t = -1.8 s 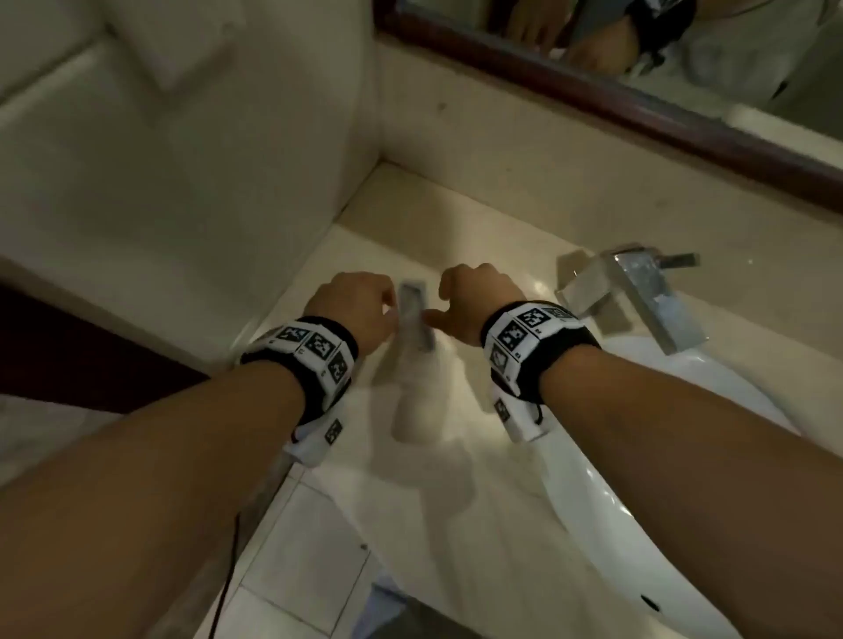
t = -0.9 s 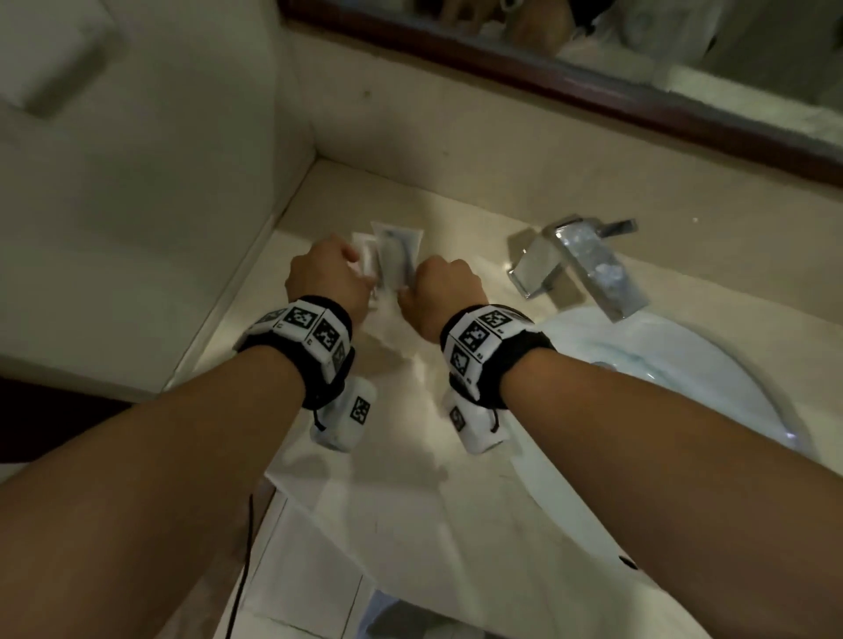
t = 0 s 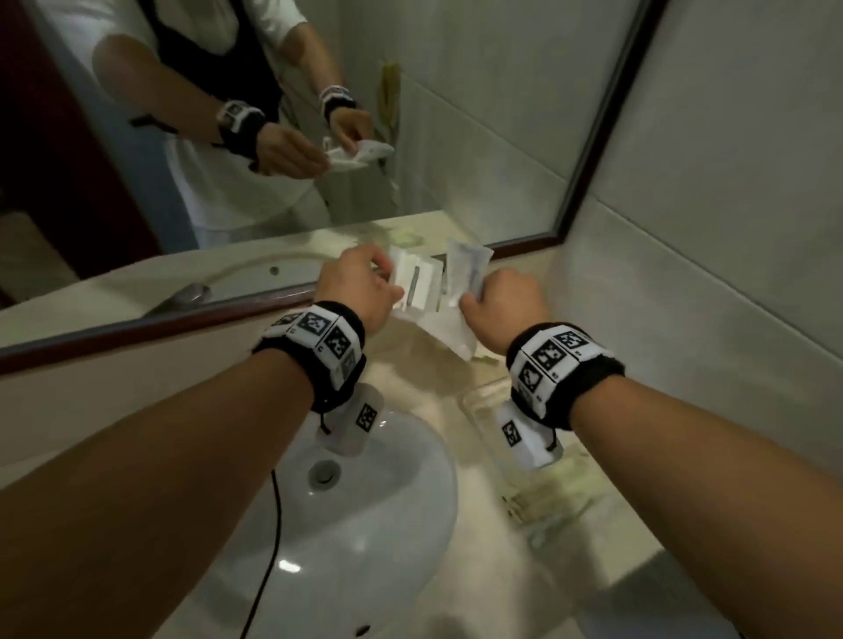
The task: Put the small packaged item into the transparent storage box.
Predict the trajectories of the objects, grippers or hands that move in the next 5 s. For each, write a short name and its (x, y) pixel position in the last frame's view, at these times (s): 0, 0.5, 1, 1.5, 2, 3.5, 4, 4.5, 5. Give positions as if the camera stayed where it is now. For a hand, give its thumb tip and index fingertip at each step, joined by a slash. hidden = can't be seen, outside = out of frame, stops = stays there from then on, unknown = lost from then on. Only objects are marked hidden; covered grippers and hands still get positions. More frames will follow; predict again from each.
razor in translucent packet: (462, 283) (587, 356) (563, 386) (549, 390) (554, 386) (546, 389) stops
small white translucent packet: (416, 283) (533, 370) (493, 410) (505, 418) (512, 410) (495, 411) stops
long cream packet: hidden (557, 466) (557, 466) hidden hidden (597, 427) (556, 410) (566, 411) (552, 426)
toothbrush in clear wrapper: hidden hidden hidden hidden hidden (624, 451) (570, 425) (576, 430) (576, 433)
left hand: (402, 287)/(394, 275) (528, 354)/(543, 347) (488, 383)/(508, 389) (506, 400)/(502, 398) (529, 420)/(519, 415) (576, 430)/(565, 436) (531, 412)/(527, 414) (554, 425)/(545, 420) (561, 488)/(547, 479)
right hand: (466, 292)/(485, 305) (588, 367)/(599, 379) (562, 397)/(570, 409) (539, 392)/(537, 407) (550, 381)/(551, 405) (606, 449)/(618, 473) (558, 427)/(568, 433) (588, 431)/(592, 443) (578, 490)/(599, 517)

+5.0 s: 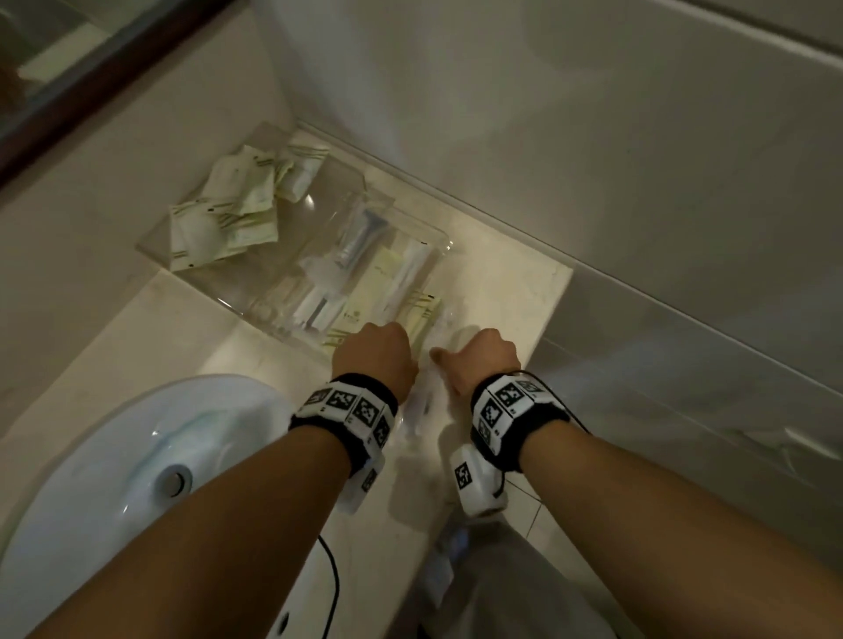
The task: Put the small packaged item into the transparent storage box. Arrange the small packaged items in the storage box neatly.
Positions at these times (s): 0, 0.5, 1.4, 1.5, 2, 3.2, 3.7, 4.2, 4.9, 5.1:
long cream packet: (414, 327) (411, 332) (355, 256) (356, 262) (372, 271) (356, 293) (356, 293) hidden hidden hidden
toothbrush in clear wrapper: (428, 369) (447, 362) (385, 250) (376, 254) (378, 286) (381, 298) stops
long cream packet: hidden hidden (409, 396) (409, 396) (409, 396) (429, 344) (429, 334) (365, 252) (373, 261) (353, 285)
left hand: (413, 356)/(394, 357) (388, 368)/(389, 375) (330, 275)/(327, 278) (333, 277)/(327, 282) (355, 281)/(331, 284) (414, 392)/(410, 393) (424, 382)/(399, 365) (359, 293)/(332, 282) (353, 286)/(333, 278) (318, 262)/(299, 257)
right hand: (432, 347)/(466, 356) (428, 373)/(460, 371) (381, 276)/(393, 292) (380, 281)/(393, 287) (381, 284)/(404, 279) (497, 351)/(528, 381) (478, 350)/(522, 382) (405, 238)/(446, 257) (350, 184)/(374, 197) (313, 176)/(337, 192)

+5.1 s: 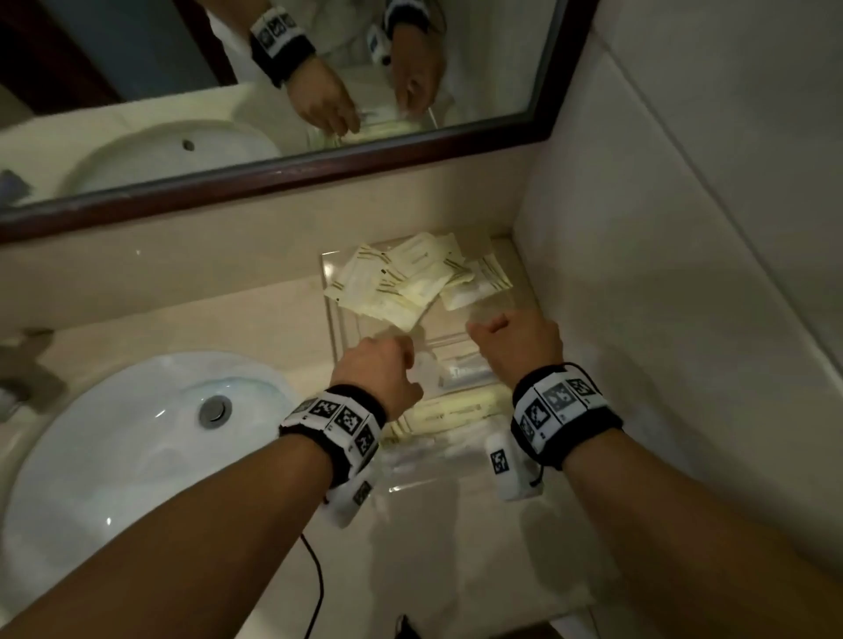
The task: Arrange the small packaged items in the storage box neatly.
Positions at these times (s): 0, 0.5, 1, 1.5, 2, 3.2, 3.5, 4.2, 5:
cream sachet with gold stripes: (414, 256) (413, 253) (413, 251) (411, 260) (427, 294) (417, 387) (406, 386) hidden hidden
cream sachet with gold stripes: (431, 279) (431, 279) (431, 279) (429, 256) (460, 297) (439, 391) (445, 381) hidden hidden
cream sachet with gold stripes: hidden hidden hidden hidden hidden (406, 289) (406, 289) (406, 280) (420, 393)
cream sachet with gold stripes: (447, 250) (447, 250) (447, 250) (447, 250) (447, 250) (447, 250) (447, 250) (437, 265) (462, 377)
left hand: (416, 384)/(407, 366) (412, 248)/(410, 243) (418, 263)/(413, 257) (410, 256)/(413, 263) (414, 300)/(417, 305) (410, 393)/(417, 372) (413, 323)/(407, 327) (406, 280)/(413, 280) (398, 414)/(405, 414)
right hand: (470, 319)/(480, 342) (423, 264)/(437, 260) (420, 281)/(435, 272) (426, 289)/(432, 288) (474, 320)/(485, 331) (439, 363)/(466, 356) (440, 309)/(453, 322) (434, 270)/(436, 271) (472, 388)/(485, 395)

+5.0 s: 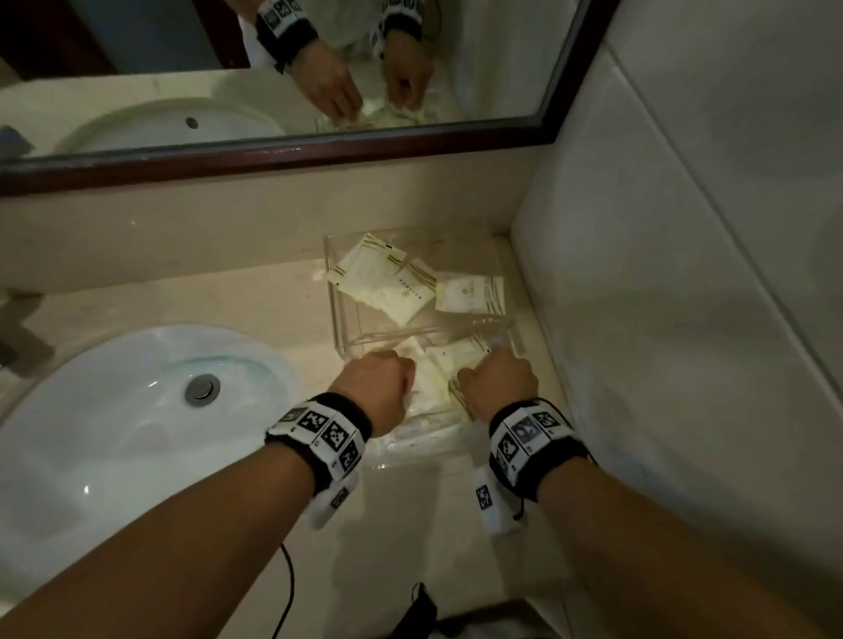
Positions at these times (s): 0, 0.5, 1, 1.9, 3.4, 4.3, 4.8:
cream sachet with gold stripes: (419, 373) (398, 368) (408, 357) hidden hidden hidden hidden
cream sachet with gold stripes: (404, 292) (404, 292) (418, 275) (427, 318) (396, 366) (396, 366) hidden
cream sachet with gold stripes: (470, 294) (470, 294) (457, 296) (463, 320) (418, 399) (418, 399) hidden
cream sachet with gold stripes: (367, 266) (367, 266) (367, 266) (367, 266) (380, 260) (415, 292) (463, 361)
cream sachet with gold stripes: hidden hidden hidden hidden (364, 268) (387, 296) (404, 362)
left hand: (396, 392)/(403, 393) (425, 417)/(413, 405) (422, 286)/(418, 284) (407, 319)/(424, 327) (365, 265)/(366, 265) (379, 284)/(379, 291) (403, 385)/(408, 392)
right hand: (468, 372)/(479, 379) (442, 388)/(469, 394) (455, 285)/(464, 290) (467, 306)/(470, 317) (386, 282)/(403, 277) (441, 286)/(439, 283) (490, 387)/(489, 388)

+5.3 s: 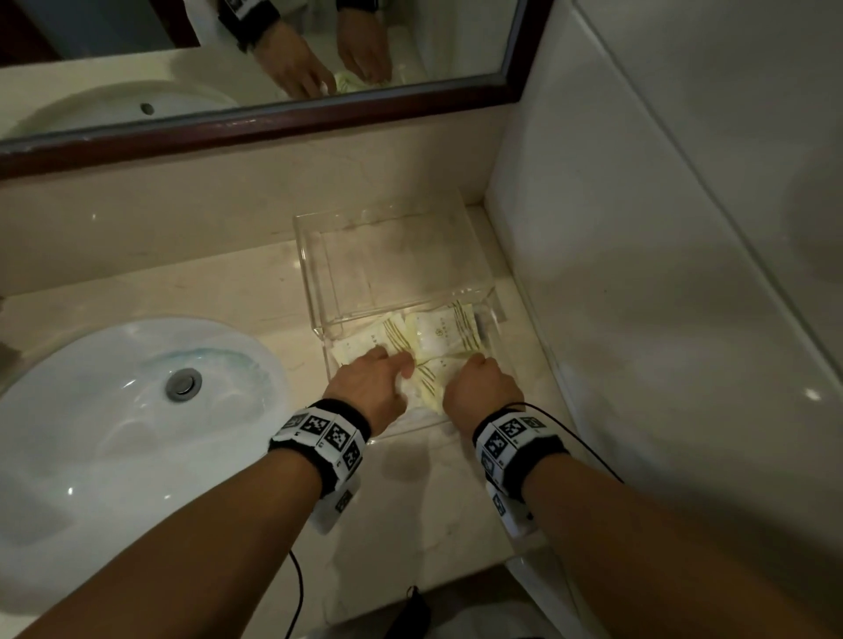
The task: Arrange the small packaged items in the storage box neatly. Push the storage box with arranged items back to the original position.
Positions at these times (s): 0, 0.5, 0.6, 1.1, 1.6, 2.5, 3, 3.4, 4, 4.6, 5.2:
left hand: (399, 392)/(410, 373) (417, 399)/(413, 334) (417, 399)/(410, 336) (420, 381)/(404, 343) (415, 375)/(397, 332) (405, 366)/(388, 328) (409, 400)/(408, 375) (404, 416)/(406, 388) (402, 402)/(401, 366) (402, 375)/(387, 334) (328, 362)/(322, 367)
right hand: (458, 383)/(474, 370) (426, 371)/(428, 322) (425, 371)/(424, 324) (433, 368)/(441, 332) (416, 360)/(421, 320) (410, 361)/(424, 318) (448, 395)/(450, 367) (443, 413)/(447, 383) (432, 403)/(441, 371) (412, 364)/(424, 324) (500, 343)/(509, 342)

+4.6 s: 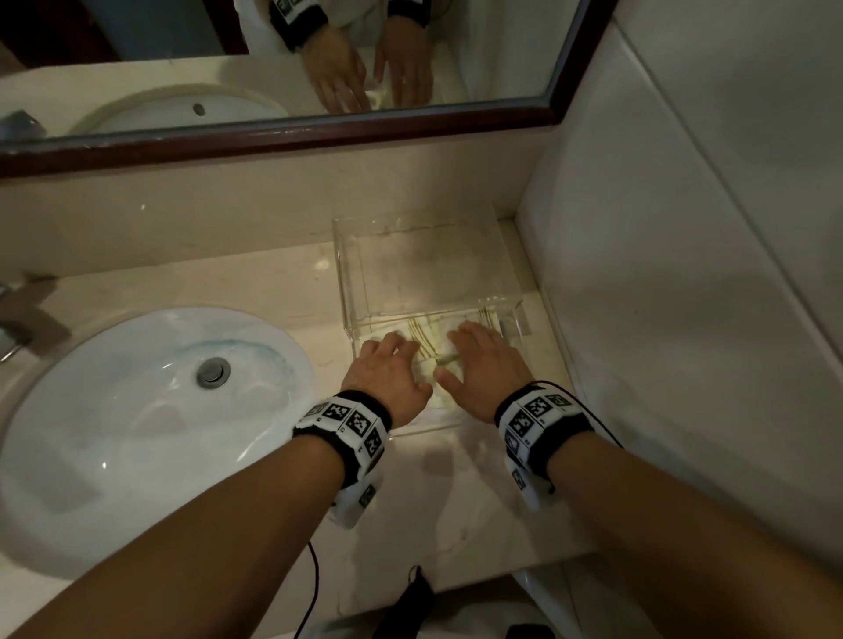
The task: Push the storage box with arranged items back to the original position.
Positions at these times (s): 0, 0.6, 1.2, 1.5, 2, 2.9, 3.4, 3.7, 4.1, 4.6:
transparent storage box drawer: (441, 366) (440, 371) (443, 371) (443, 363) (438, 338) (432, 318) (429, 310) (427, 298) (425, 287) (423, 268)
left hand: (428, 380)/(415, 339) (358, 362)/(351, 366) (362, 408)/(367, 430) (362, 396)/(365, 417) (361, 373)/(367, 391) (390, 342)/(369, 362) (387, 332)/(365, 353) (384, 324)/(373, 358) (386, 330)/(374, 354) (383, 324)/(331, 330)
right hand: (439, 370)/(452, 332) (525, 356)/(534, 356) (530, 379)/(533, 399) (531, 370)/(537, 390) (531, 352)/(531, 365) (469, 318)/(534, 323) (462, 313)/(534, 315) (468, 311)/(526, 313) (468, 311)/(506, 319) (486, 311)/(518, 302)

